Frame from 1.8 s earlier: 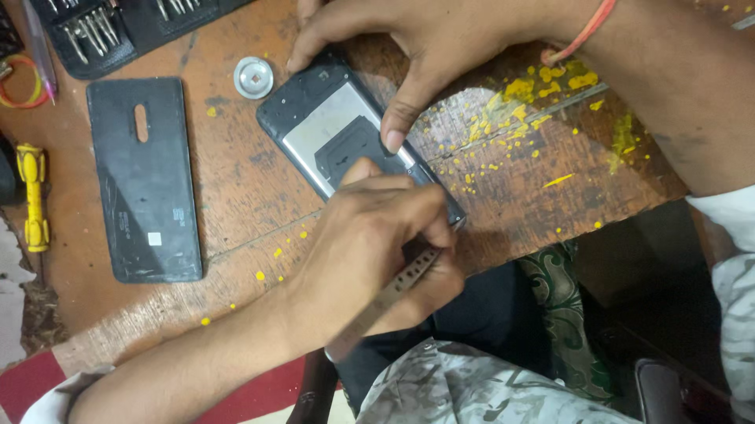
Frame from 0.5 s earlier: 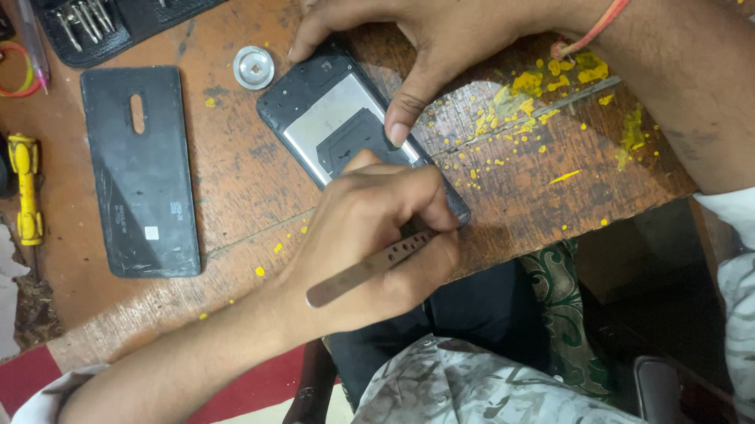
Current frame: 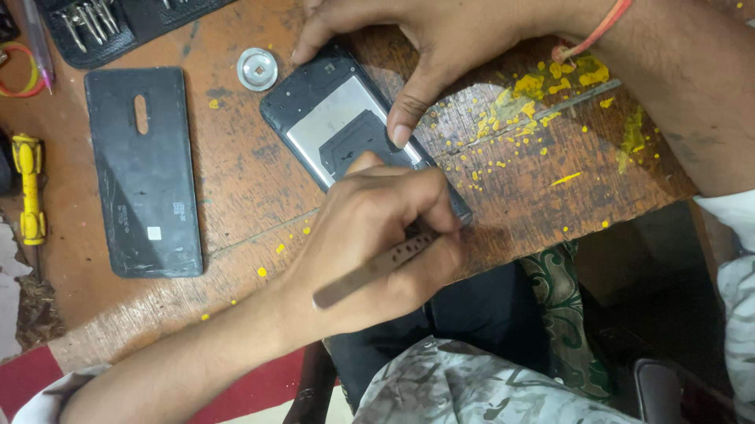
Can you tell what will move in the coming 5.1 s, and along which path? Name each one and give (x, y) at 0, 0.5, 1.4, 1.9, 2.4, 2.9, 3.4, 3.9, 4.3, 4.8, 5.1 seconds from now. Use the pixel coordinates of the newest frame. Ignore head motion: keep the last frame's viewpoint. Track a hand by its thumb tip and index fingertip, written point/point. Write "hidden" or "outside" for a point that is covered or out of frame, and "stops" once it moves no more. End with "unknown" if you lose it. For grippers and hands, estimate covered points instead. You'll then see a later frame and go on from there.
metal tweezers with holes: (385, 264) (381, 257) (388, 247) (382, 248) (380, 260) (386, 274) (386, 268) (389, 263) (395, 270) (388, 253) (384, 248)
left hand: (451, 248)/(437, 246) (445, 253)/(434, 242) (446, 251)/(440, 233) (448, 254)/(431, 245) (445, 241)/(436, 235) (439, 258)/(430, 240) (444, 255)/(440, 243) (449, 251)/(451, 233) (457, 249)/(459, 218) (452, 244)/(442, 220) (440, 244)/(433, 221)

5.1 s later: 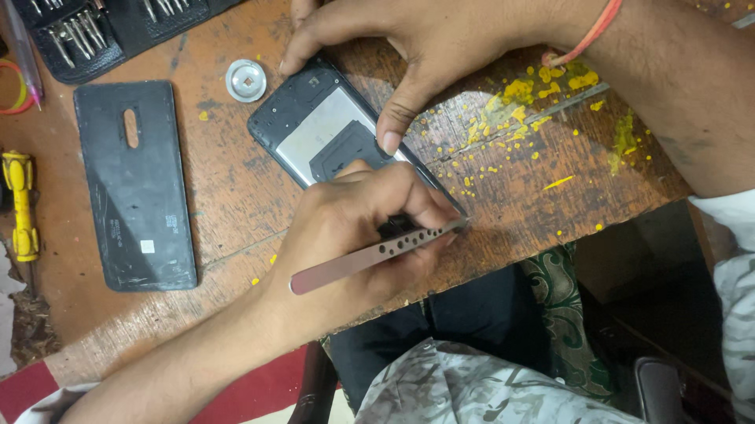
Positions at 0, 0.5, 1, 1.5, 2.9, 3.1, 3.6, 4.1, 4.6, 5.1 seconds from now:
metal tweezers with holes: (377, 253) (375, 238) (376, 238) (368, 231) (380, 261) (373, 262) (368, 260) (390, 283) (367, 253) (373, 268)
left hand: (434, 248)/(425, 226) (433, 246)/(427, 230) (431, 249)/(427, 232) (433, 255)/(422, 235) (436, 249)/(418, 238) (429, 236)/(411, 224) (424, 223)/(398, 211) (434, 242)/(417, 231) (422, 215)/(404, 204) (432, 240)/(414, 228)

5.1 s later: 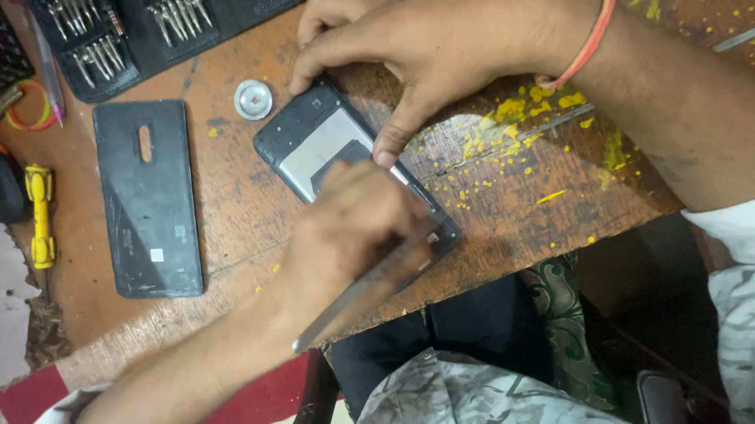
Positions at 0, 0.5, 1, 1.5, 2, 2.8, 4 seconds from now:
metal tweezers with holes: (370, 278) (379, 283) (366, 267) (345, 256) (347, 257) (350, 255) (376, 275)
left hand: (429, 250)/(410, 239) (417, 253)/(404, 235) (406, 227)/(392, 207) (403, 218)/(373, 213) (405, 217)/(374, 217) (409, 218)/(376, 216) (424, 240)/(403, 238)

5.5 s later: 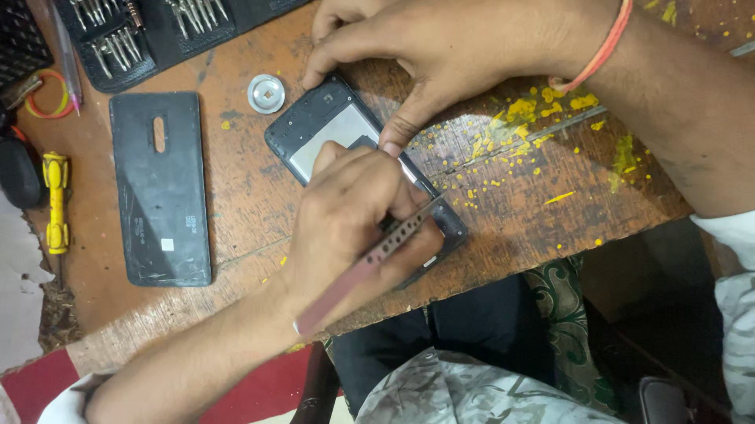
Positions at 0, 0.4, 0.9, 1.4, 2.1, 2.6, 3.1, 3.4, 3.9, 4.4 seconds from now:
metal tweezers with holes: (369, 263) (369, 256) (392, 285) (386, 266) (372, 257) (313, 214) (262, 182) (267, 181) (268, 181) (267, 192)
left hand: (421, 223)/(399, 220) (429, 223)/(399, 219) (444, 257)/(415, 248) (446, 227)/(419, 232) (437, 225)/(413, 219) (404, 195)/(370, 197) (330, 129)/(302, 151) (340, 130)/(310, 154) (341, 129)/(310, 155) (348, 137)/(318, 159)
right hand: (394, 153)/(303, 75) (395, 152)/(304, 72) (396, 159)/(308, 82) (397, 156)/(308, 73) (395, 157)/(307, 76) (399, 160)/(302, 78) (462, 194)/(332, 77) (449, 195)/(343, 89) (444, 163)/(434, 124) (453, 188)/(482, 185)

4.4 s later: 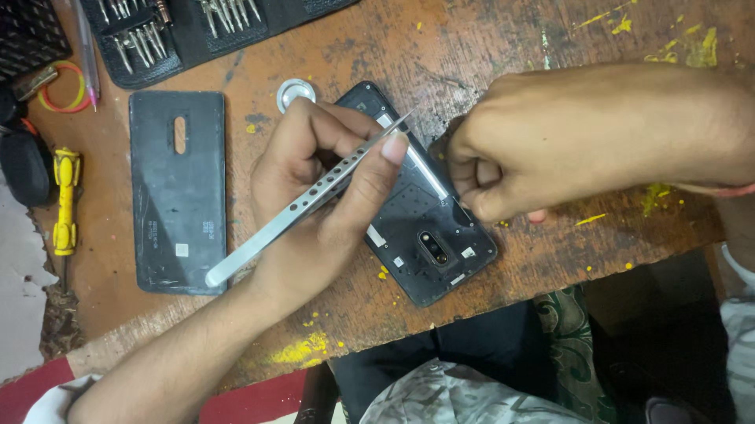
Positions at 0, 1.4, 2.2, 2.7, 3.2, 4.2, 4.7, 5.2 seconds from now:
metal tweezers with holes: (307, 200) (313, 201) (320, 208) (315, 206) (318, 199) (386, 319) (327, 235) (328, 231)
left hand: (393, 150)/(358, 169) (400, 155)/(361, 171) (406, 164)/(362, 177) (403, 158)/(360, 175) (401, 151)/(361, 167) (435, 290)/(417, 284) (405, 248)/(384, 233) (402, 243)/(382, 234)
right hand: (486, 203)/(514, 202) (525, 220)/(522, 213) (496, 234)/(529, 232) (488, 242)/(507, 236) (490, 177)/(489, 169) (499, 257)/(518, 247) (492, 250)/(506, 230) (465, 221)/(486, 210)

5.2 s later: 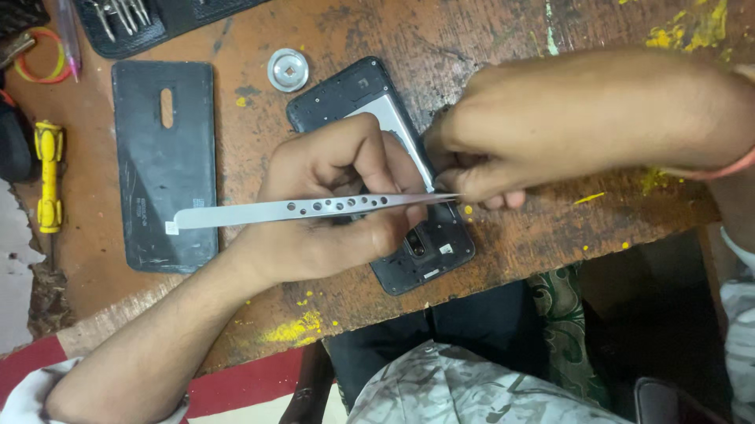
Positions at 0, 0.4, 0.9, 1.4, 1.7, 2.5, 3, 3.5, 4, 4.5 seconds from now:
metal tweezers with holes: (316, 208) (322, 209) (321, 209) (322, 210) (323, 212) (320, 207) (351, 302) (352, 319) (393, 320) (401, 252)
smartphone with exposed battery: (382, 175) (381, 176) (378, 174) (375, 173) (373, 175) (375, 172) (372, 165) (374, 176) (387, 189) (389, 191)
left hand: (393, 221)/(373, 211) (399, 225)/(377, 208) (398, 222)/(377, 209) (399, 228)/(371, 212) (396, 228)/(374, 208) (399, 227)/(374, 210) (419, 291)/(420, 287) (429, 298)/(425, 299) (462, 287)/(465, 264) (461, 246)/(450, 228)
right hand: (459, 198)/(482, 187) (475, 250)/(502, 188) (493, 262)/(499, 187) (489, 250)/(518, 181) (476, 261)/(508, 184) (494, 236)/(504, 190) (469, 217)/(482, 170) (417, 174)/(388, 121) (409, 164)/(342, 124) (459, 144)/(393, 124)

